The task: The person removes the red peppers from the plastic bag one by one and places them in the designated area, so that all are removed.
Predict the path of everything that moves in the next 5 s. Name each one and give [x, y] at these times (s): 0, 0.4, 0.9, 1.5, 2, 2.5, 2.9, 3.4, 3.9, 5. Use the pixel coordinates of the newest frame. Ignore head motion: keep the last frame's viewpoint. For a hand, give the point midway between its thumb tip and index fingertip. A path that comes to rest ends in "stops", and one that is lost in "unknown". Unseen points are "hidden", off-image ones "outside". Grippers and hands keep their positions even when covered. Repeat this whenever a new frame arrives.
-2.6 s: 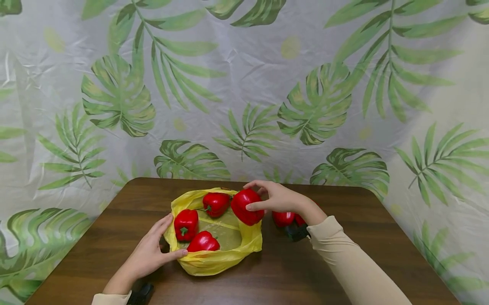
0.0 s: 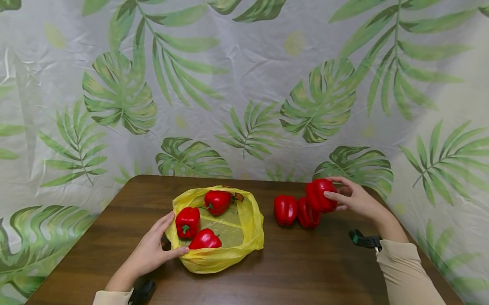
red bell pepper: [322, 196] [328, 201] [331, 208] [334, 211] [337, 213] [337, 215] stops
right hand: [327, 186] [335, 190] [337, 197] [339, 201] [341, 203] [340, 205] [338, 205] [335, 206] [334, 206] [336, 199]

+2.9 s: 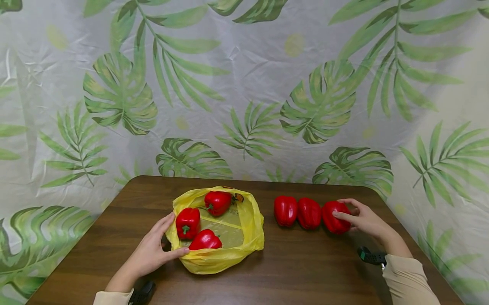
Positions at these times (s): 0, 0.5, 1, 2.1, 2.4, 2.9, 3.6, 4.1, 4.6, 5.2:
right hand: [339, 206] [335, 207] [335, 206] [336, 200] [329, 191] [301, 185] [262, 185] [236, 195] [218, 208] [209, 225]

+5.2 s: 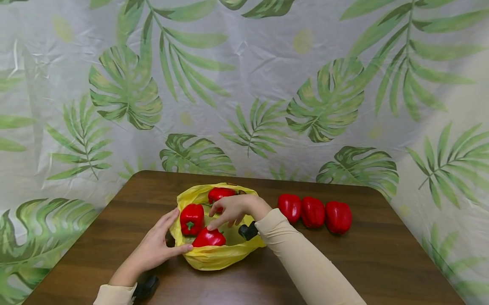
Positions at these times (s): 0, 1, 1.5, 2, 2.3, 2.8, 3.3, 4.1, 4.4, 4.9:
red bell pepper: [209, 239] [208, 237] [210, 235] [215, 230] stops
right hand: [213, 221] [209, 232] [210, 228] [215, 219] [216, 216] [218, 213] [223, 215] [221, 215] [221, 214] [222, 218]

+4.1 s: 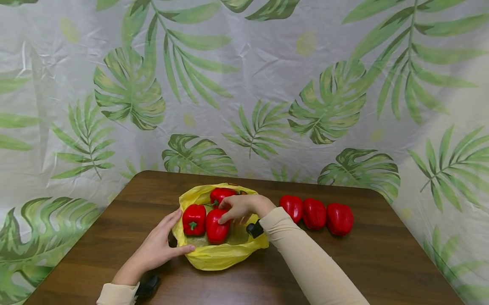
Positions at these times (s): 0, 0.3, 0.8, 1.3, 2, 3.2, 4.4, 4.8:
red bell pepper: [218, 226] [218, 227] [217, 227] [217, 227] [219, 222] [236, 218] [262, 219] [272, 221]
right hand: [223, 215] [223, 215] [223, 219] [223, 219] [224, 215] [243, 210] [268, 211] [278, 213]

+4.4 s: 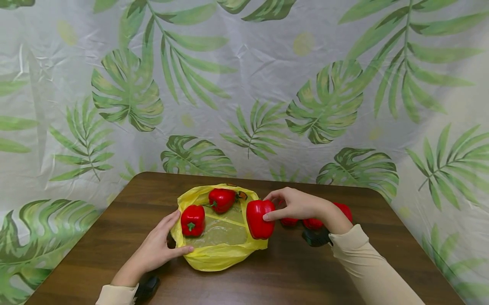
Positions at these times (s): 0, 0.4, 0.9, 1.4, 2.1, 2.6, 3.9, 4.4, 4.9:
red bell pepper: [261, 219] [270, 221] [281, 226] [286, 232] [290, 239] stops
right hand: [266, 211] [276, 213] [286, 219] [291, 226] [294, 232] [297, 235] [298, 231] [298, 230] [300, 223]

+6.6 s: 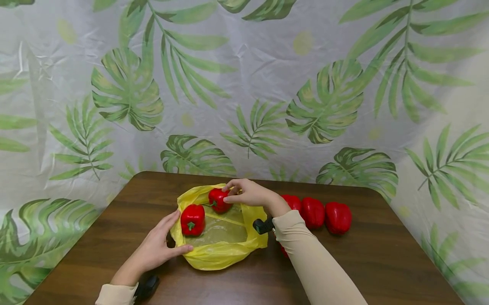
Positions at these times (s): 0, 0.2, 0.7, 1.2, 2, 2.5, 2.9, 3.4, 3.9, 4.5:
red bell pepper: [193, 219] [193, 219] [193, 219] [192, 221] [194, 221] [195, 224] [196, 224] [198, 225] [202, 224] [205, 224]
right hand: [227, 196] [221, 198] [206, 203] [196, 210] [200, 211] [201, 210] [196, 214] [200, 216] [204, 217] [207, 215]

